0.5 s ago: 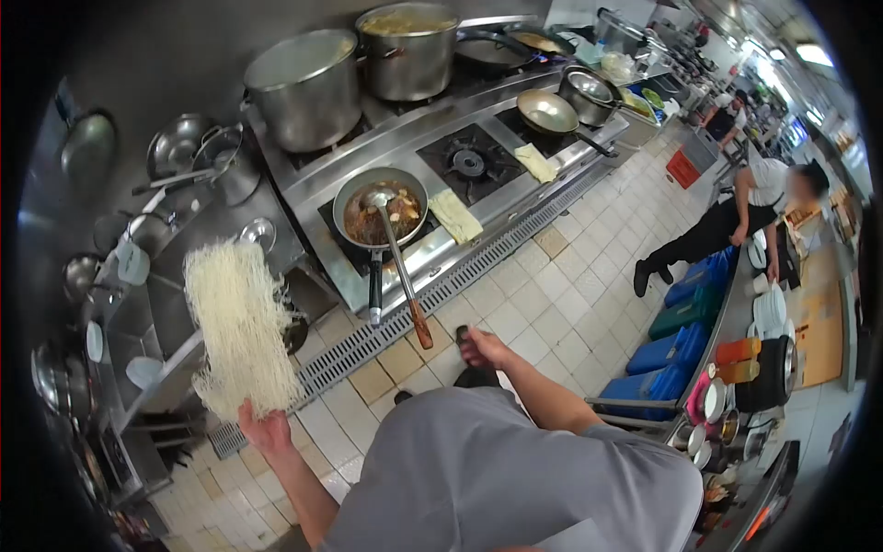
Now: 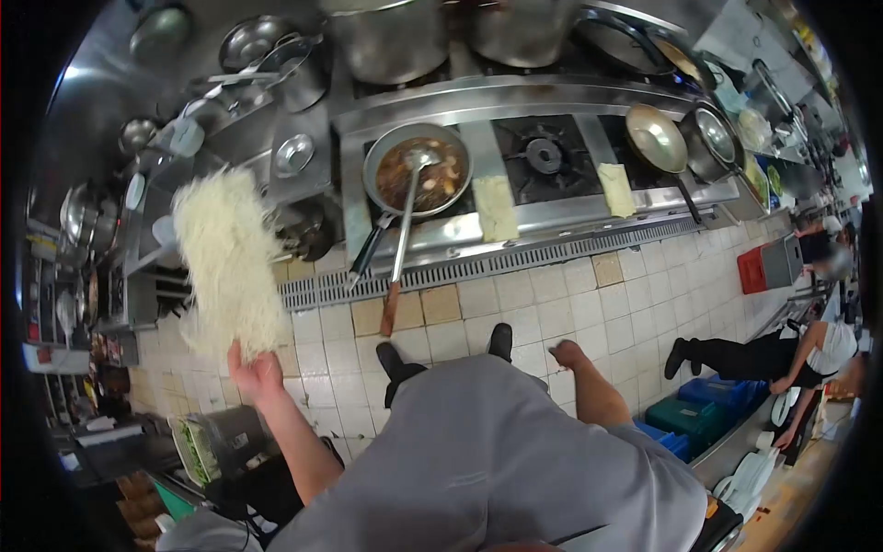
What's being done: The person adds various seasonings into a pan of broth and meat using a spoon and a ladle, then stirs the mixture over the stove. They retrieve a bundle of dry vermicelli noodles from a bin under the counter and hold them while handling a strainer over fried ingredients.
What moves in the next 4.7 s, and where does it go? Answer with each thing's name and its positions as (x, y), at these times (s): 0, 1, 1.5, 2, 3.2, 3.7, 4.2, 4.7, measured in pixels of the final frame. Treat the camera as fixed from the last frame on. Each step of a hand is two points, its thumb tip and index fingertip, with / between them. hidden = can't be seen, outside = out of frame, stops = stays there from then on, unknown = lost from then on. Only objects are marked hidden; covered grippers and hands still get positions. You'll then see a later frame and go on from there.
bundle of dry white vermicelli noodles: (230, 265) (317, 353) (419, 368) (401, 306) (394, 299) (369, 288) (343, 294) (387, 271)
mesh strainer with orange wooden handle: (679, 59) (679, 59) (690, 67) (711, 64) (704, 71) (703, 67) (705, 55) (728, 68)
left hand: (234, 345)/(238, 325) (392, 381)/(357, 398) (473, 373)/(438, 389) (462, 341)/(428, 353) (458, 346)/(439, 343) (418, 346)/(402, 333) (397, 346)/(385, 334) (433, 335)/(416, 322)
right hand: (544, 347)/(553, 351) (724, 96)/(707, 102) (710, 85)/(712, 89) (728, 101)/(729, 104) (727, 106)/(729, 109) (735, 113)/(736, 114) (735, 113)/(732, 111) (744, 126)/(742, 126)

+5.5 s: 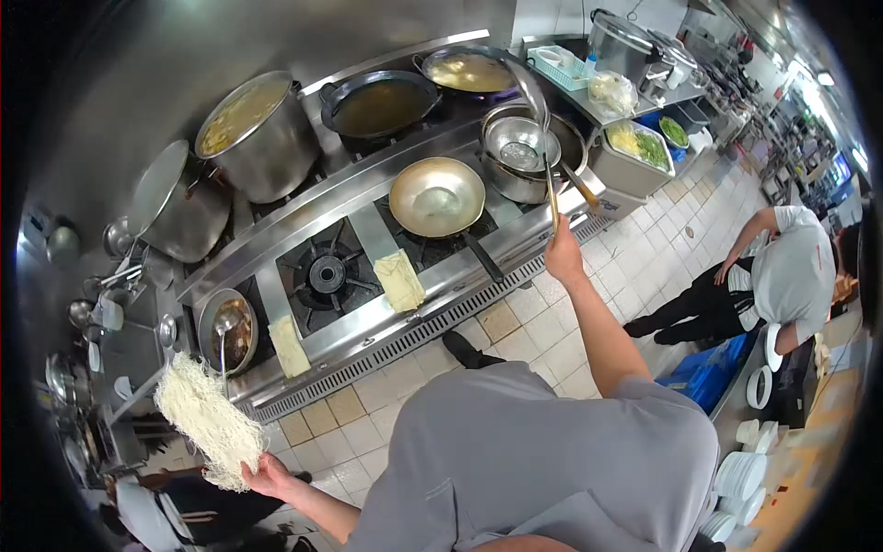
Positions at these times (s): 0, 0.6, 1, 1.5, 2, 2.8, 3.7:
bundle of dry white vermicelli noodles: (210, 418) (236, 460) (284, 438) (324, 418) (316, 408) (313, 346) (361, 268)
mesh strainer with orange wooden handle: (531, 97) (529, 76) (514, 46) (487, 58) (489, 71) (533, 80) (487, 154)
batch of pale fried food pieces: (458, 72) (458, 72) (458, 72) (458, 72) (477, 71) (522, 80) (474, 161)
left hand: (240, 461)/(236, 450) (278, 490)/(271, 480) (339, 472)/(325, 463) (392, 457)/(375, 449) (378, 449)/(360, 439) (359, 402)/(348, 392) (400, 327)/(386, 324)
right hand: (557, 238)/(561, 214) (566, 192)/(565, 189) (548, 102)/(547, 105) (532, 97)/(533, 101) (556, 101)/(555, 103) (614, 144)/(608, 144) (567, 217)/(571, 215)

